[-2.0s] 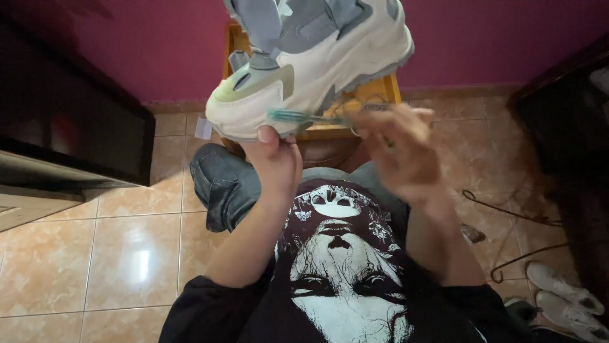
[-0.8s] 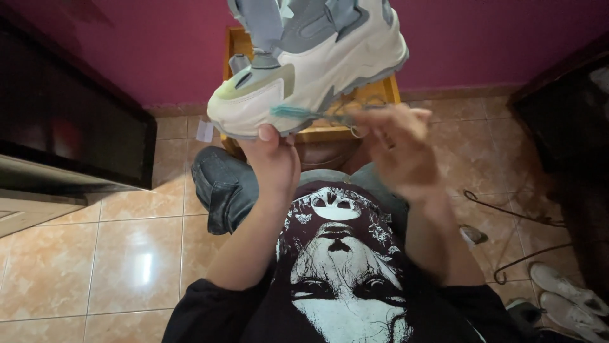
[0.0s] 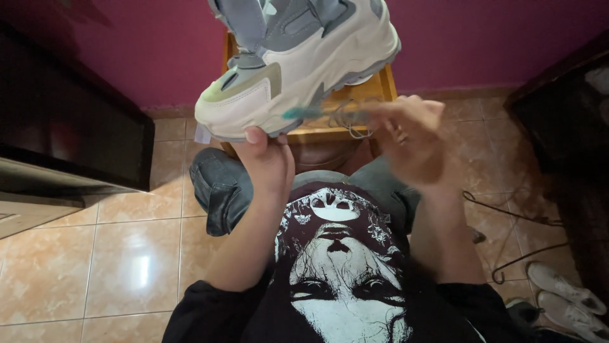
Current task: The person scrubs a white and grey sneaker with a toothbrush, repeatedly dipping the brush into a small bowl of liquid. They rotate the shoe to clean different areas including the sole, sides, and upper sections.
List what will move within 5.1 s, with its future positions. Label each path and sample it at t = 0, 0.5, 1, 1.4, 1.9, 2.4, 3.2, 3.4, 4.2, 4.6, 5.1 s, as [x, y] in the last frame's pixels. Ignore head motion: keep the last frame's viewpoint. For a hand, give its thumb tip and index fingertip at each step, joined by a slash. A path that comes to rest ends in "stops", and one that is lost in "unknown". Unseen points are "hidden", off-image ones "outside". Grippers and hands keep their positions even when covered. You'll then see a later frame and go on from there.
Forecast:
white and grey sneaker: [297, 57] [275, 57] [284, 59] [268, 54] [262, 54] [263, 53] [285, 61] [297, 64] [298, 58] [287, 54] [302, 58]
teal toothbrush: [333, 109] [336, 116] [311, 120] [325, 100] [342, 83] [339, 83] [343, 103] [314, 130] [349, 101] [345, 105] [325, 124]
left hand: [247, 126]/[228, 89] [217, 127]/[215, 87] [231, 136]/[216, 90] [223, 136]/[217, 94] [217, 139]/[215, 92] [216, 138]/[218, 91] [273, 136]/[220, 95] [296, 134]/[234, 91] [298, 129]/[234, 89] [262, 134]/[212, 82] [276, 131]/[228, 85]
right hand: [369, 119]/[357, 117] [367, 118]/[357, 112] [371, 111]/[364, 96] [357, 119]/[354, 115] [372, 110]/[365, 97] [357, 113]/[351, 96] [380, 115]/[368, 103] [355, 134]/[341, 126] [392, 102]/[378, 102] [385, 113]/[369, 104] [364, 127]/[351, 118]

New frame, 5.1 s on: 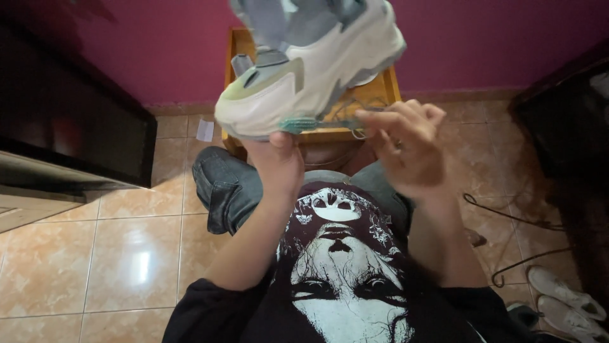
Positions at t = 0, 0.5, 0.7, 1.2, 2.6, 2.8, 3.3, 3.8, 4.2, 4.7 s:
white and grey sneaker: [309, 57] [306, 58] [300, 57] [295, 54] [310, 59] [300, 57] [298, 53] [365, 67] [402, 77] [368, 54]
teal toothbrush: [331, 124] [338, 118] [386, 79] [372, 79] [333, 112] [353, 93] [312, 115] [484, 86] [495, 100] [472, 69]
left hand: [282, 131]/[234, 83] [271, 138]/[258, 101] [260, 138]/[250, 95] [250, 131]/[220, 94] [308, 122]/[231, 81] [297, 119]/[225, 85] [258, 104]/[214, 97] [310, 125]/[288, 95] [351, 147]/[315, 93] [322, 133]/[285, 80]
right hand: [370, 128]/[357, 118] [371, 121]/[364, 125] [415, 93]/[406, 83] [396, 97]/[389, 85] [366, 116]/[354, 108] [376, 106]/[373, 96] [341, 127]/[331, 116] [422, 84]/[412, 79] [453, 70]/[444, 63] [459, 100]/[427, 86]

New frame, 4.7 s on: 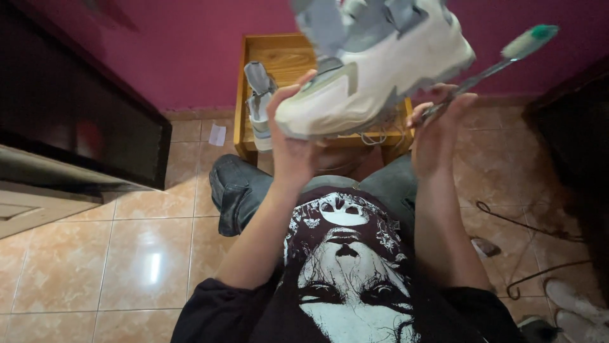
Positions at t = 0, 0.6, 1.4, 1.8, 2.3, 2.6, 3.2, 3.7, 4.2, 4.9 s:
white and grey sneaker: [376, 62] [355, 64] [342, 64] [332, 64] [342, 63] [336, 64] [322, 65] [310, 64] [312, 65] [331, 66]
teal toothbrush: [481, 76] [373, 136] [358, 122] [376, 110] [362, 121] [399, 100] [370, 125] [384, 119] [369, 123] [379, 108]
left hand: [330, 138]/[295, 87] [335, 138]/[299, 90] [339, 126]/[293, 82] [320, 117]/[276, 79] [321, 120]/[276, 85] [331, 121]/[290, 85] [334, 123]/[314, 94] [330, 123]/[317, 97] [329, 118]/[320, 96] [321, 131]/[285, 98]
right hand: [467, 106]/[436, 93] [385, 132]/[405, 135] [374, 123]/[392, 127] [390, 111]/[405, 119] [377, 120]/[389, 128] [410, 98]/[422, 109] [379, 120]/[395, 128] [399, 116]/[413, 125] [383, 122]/[398, 128] [388, 112]/[400, 123]

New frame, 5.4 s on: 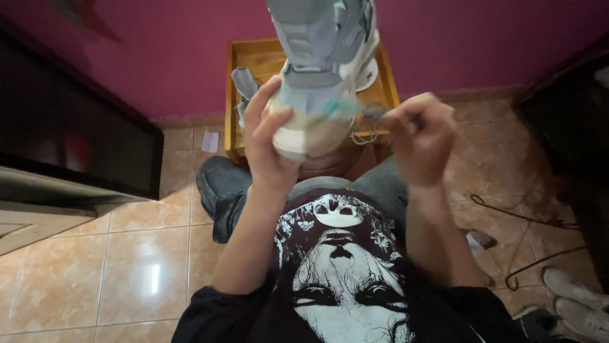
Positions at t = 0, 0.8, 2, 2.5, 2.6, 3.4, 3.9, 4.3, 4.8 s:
white and grey sneaker: [322, 74] [321, 77] [307, 69] [314, 66] [315, 63] [336, 78] [361, 93] [366, 94] [368, 94]
teal toothbrush: [369, 111] [367, 112] [424, 83] [429, 81] [429, 81] [461, 72] [479, 67] [463, 66] [449, 69]
left hand: [309, 141]/[289, 108] [309, 131]/[304, 118] [269, 166]/[215, 111] [269, 172]/[218, 106] [269, 172]/[219, 105] [291, 160]/[245, 110] [317, 149]/[299, 123] [330, 164]/[315, 133] [340, 172]/[322, 133]
right hand: [383, 110]/[393, 118] [387, 115]/[396, 121] [439, 88]/[407, 112] [443, 87]/[409, 110] [445, 86]/[410, 110] [466, 88]/[421, 106] [437, 85]/[407, 78] [427, 92]/[396, 77] [408, 88]/[373, 80]

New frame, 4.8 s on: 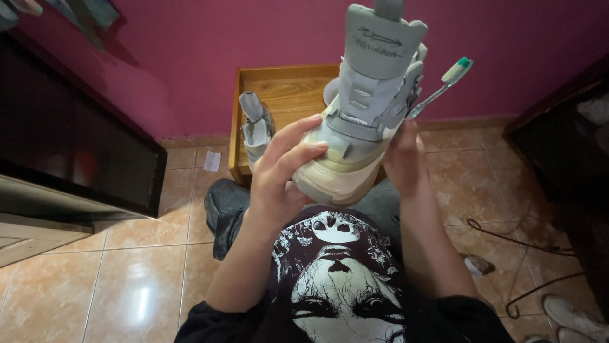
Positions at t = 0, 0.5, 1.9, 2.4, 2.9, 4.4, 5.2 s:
white and grey sneaker: [364, 114] [368, 116] [380, 121] [380, 120] [380, 120] [346, 118] [267, 116]
teal toothbrush: [436, 95] [423, 95] [430, 83] [430, 83] [430, 83] [452, 89] [381, 116]
left hand: [339, 182]/[324, 146] [353, 188]/[341, 149] [364, 194]/[359, 156] [364, 195]/[359, 155] [364, 193]/[360, 155] [283, 146]/[262, 123] [275, 137]/[255, 118]
right hand: [400, 111]/[369, 104] [394, 112]/[361, 108] [392, 121]/[366, 114] [405, 149]/[384, 142] [407, 152]/[389, 144] [467, 139]/[398, 97] [393, 137]/[352, 146]

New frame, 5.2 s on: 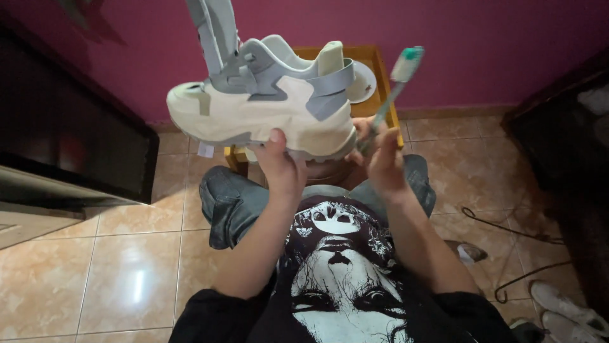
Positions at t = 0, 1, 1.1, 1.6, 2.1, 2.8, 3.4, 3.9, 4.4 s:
white and grey sneaker: [266, 100] [278, 103] [278, 103] [373, 151] [392, 160] [329, 92] [302, 84] [290, 81] [290, 83]
teal toothbrush: [388, 103] [357, 150] [374, 137] hidden hidden [411, 109] [339, 139] [343, 144] [368, 131]
left hand: [275, 123]/[253, 102] [273, 130]/[267, 102] [276, 131]/[268, 100] [321, 137]/[346, 132] [349, 139]/[372, 136] [346, 156]/[260, 109] [319, 134]/[240, 109] [305, 122]/[246, 105] [289, 131]/[226, 90]
right hand: [400, 125]/[355, 133] [362, 154]/[372, 156] [380, 142]/[385, 144] [421, 105]/[398, 111] [413, 107]/[393, 107] [414, 103]/[382, 116] [365, 155]/[356, 146] [360, 152]/[359, 148] [390, 137]/[389, 132]

